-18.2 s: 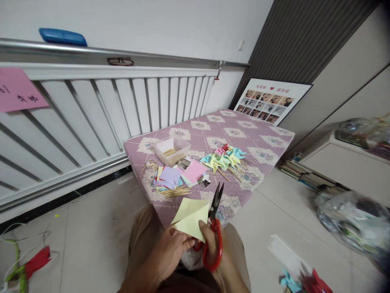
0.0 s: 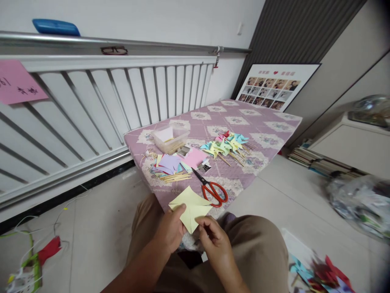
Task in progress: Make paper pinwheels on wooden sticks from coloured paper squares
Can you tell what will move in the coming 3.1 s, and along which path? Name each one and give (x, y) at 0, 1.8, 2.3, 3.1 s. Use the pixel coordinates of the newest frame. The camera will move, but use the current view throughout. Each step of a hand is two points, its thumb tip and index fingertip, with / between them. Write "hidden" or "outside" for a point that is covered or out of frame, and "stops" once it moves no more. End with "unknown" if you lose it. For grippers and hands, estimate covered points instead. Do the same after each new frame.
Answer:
yellow paper square: (191, 208) (195, 213) (196, 213) (189, 223)
right hand: (200, 225)/(195, 223) (200, 218)/(201, 227) (200, 218)/(202, 227) (209, 233)/(202, 225)

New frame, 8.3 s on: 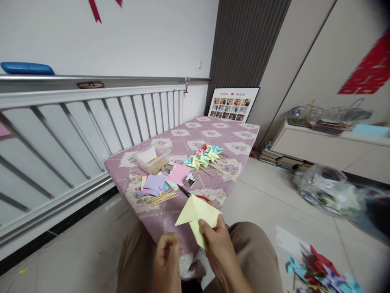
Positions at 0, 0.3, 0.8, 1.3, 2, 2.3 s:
yellow paper square: (198, 216) (192, 221) (189, 222) stops
right hand: (198, 217)/(207, 202) (193, 221)/(203, 204) (190, 224)/(200, 208) stops

